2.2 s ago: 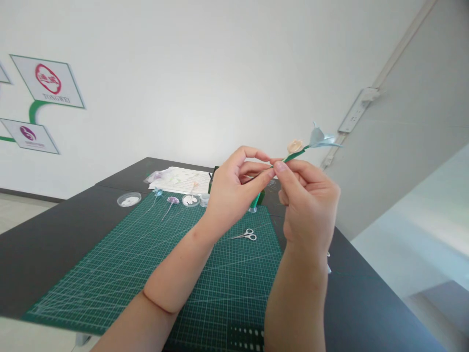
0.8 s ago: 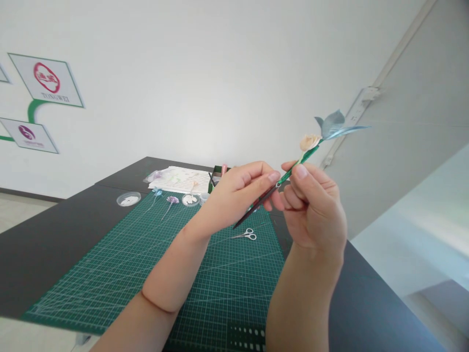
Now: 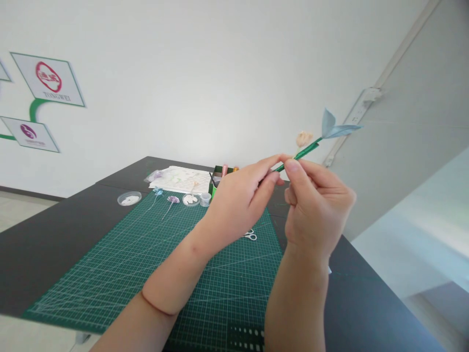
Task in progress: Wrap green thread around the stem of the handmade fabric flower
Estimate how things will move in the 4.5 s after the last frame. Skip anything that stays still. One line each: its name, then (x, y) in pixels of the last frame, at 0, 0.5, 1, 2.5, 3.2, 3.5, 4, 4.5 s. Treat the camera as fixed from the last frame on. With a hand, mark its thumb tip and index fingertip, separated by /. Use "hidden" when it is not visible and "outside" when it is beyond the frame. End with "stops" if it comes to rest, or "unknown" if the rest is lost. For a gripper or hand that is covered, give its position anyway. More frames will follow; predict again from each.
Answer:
blue and peach fabric flower with green stem: (305, 151) (281, 149) (279, 208) (263, 149) (272, 200) (289, 235) (302, 253) (293, 176)
left hand: (276, 174)/(293, 162) (260, 165)/(266, 159) (256, 205)/(262, 212) (238, 165)/(246, 158) (248, 198)/(256, 200) (259, 227)/(270, 230) (264, 241)/(271, 243) (256, 183)/(266, 171)
right hand: (285, 161)/(281, 164) (280, 171)/(271, 170) (306, 190)/(299, 189) (256, 208)/(254, 216) (329, 261)/(312, 247) (340, 197)/(332, 197) (304, 181)/(303, 179) (274, 185)/(270, 185)

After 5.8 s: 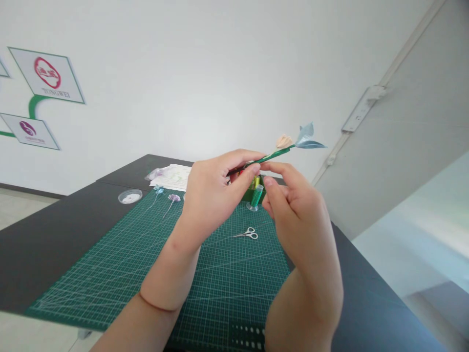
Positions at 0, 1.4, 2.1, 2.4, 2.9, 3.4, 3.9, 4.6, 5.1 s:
blue and peach fabric flower with green stem: (281, 152) (298, 241) (298, 172) (283, 154) (267, 158) (278, 207) (286, 232) (297, 185) (273, 151)
left hand: (255, 167)/(267, 160) (264, 230)/(268, 234) (261, 177)/(271, 170) (254, 167)/(262, 160) (245, 170)/(253, 166) (252, 203)/(256, 209) (256, 223)/(264, 227) (258, 193)/(266, 184) (249, 166)/(260, 159)
right hand: (267, 180)/(253, 172) (295, 181)/(284, 182) (276, 190)/(268, 198) (268, 203)/(262, 210) (274, 245)/(264, 250) (321, 213)/(318, 209) (302, 176)/(297, 172) (263, 190)/(260, 194) (289, 165)/(277, 177)

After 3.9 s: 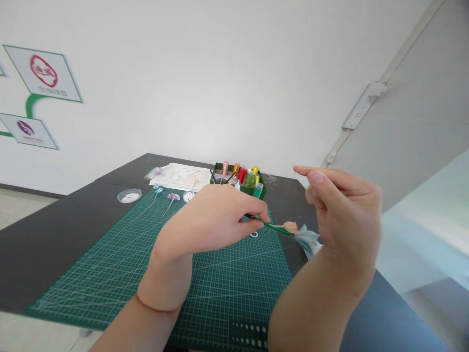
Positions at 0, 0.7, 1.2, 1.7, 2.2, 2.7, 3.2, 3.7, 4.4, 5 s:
blue and peach fabric flower with green stem: (286, 231) (297, 183) (272, 148) (273, 150) (270, 166) (279, 232) (296, 238) (294, 175) (266, 138) (288, 207)
left hand: (255, 222)/(264, 226) (258, 192)/(265, 183) (248, 164)/(259, 157) (250, 164)/(261, 158) (247, 176)/(256, 175) (249, 223)/(257, 230) (261, 230)/(267, 232) (254, 183)/(266, 177) (239, 158)/(250, 147) (264, 205)/(270, 207)
right hand: (302, 174)/(297, 170) (262, 188)/(259, 192) (289, 163)/(276, 175) (253, 185)/(245, 159) (275, 184)/(257, 191) (327, 172)/(307, 170) (325, 165)/(311, 159) (276, 177)/(266, 179) (271, 227)/(263, 229) (355, 238)/(348, 228)

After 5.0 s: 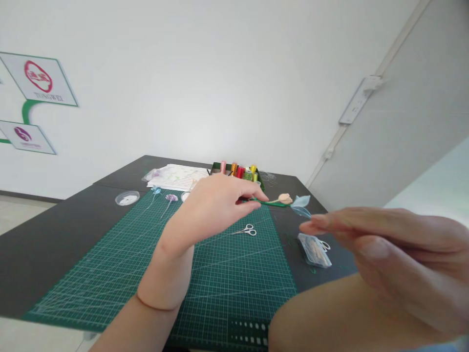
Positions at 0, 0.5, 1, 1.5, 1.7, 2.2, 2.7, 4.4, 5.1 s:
blue and peach fabric flower with green stem: (281, 203) (290, 232) (289, 230) (288, 229) (288, 231) (293, 254) (289, 248) (231, 123) hidden
left hand: (257, 202)/(263, 204) (255, 225)/(263, 227) (255, 223)/(263, 227) (254, 223)/(262, 225) (252, 223)/(261, 227) (255, 240)/(262, 244) (248, 234)/(255, 237) (212, 145)/(221, 130) unknown
right hand: (341, 231)/(332, 220) (346, 186)/(325, 183) (320, 170)/(309, 170) (323, 164)/(304, 160) (322, 162)/(298, 157) (285, 166)/(264, 167) (309, 159)/(278, 154) (319, 190)/(315, 186) (378, 189)/(367, 199)

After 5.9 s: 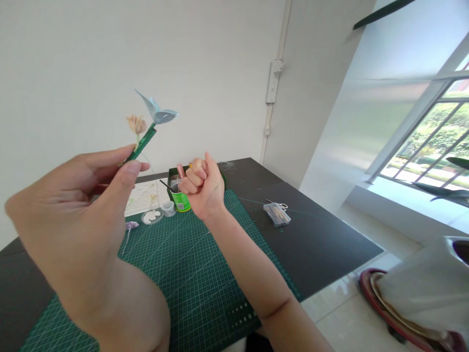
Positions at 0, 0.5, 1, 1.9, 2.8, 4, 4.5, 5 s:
blue and peach fabric flower with green stem: hidden (186, 159) (189, 156) (201, 178) (207, 190) (223, 221) (224, 227) (139, 152)
thin green thread: (154, 178) hidden hidden hidden hidden hidden hidden (187, 178)
right hand: (213, 145)/(204, 178) (233, 186)/(218, 182) (174, 173)/(169, 176) (194, 182)/(190, 194) (195, 229)/(184, 233) (205, 168)/(200, 171) (198, 180)/(195, 186) (224, 180)/(219, 187)

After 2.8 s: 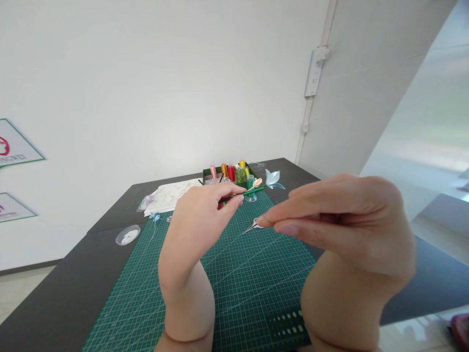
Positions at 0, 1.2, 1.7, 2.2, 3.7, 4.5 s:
blue and peach fabric flower with green stem: (255, 189) (278, 221) (285, 227) (217, 150) (231, 149) (252, 161)
left hand: (240, 196)/(247, 195) (244, 225)/(253, 228) (248, 223)/(258, 220) (187, 180)/(178, 160) (217, 175)/(215, 157) (230, 182)/(235, 170)
right hand: (267, 224)/(258, 227) (257, 166)/(251, 169) (249, 178)/(244, 184) (281, 178)/(272, 185) (222, 165)/(218, 180) unknown

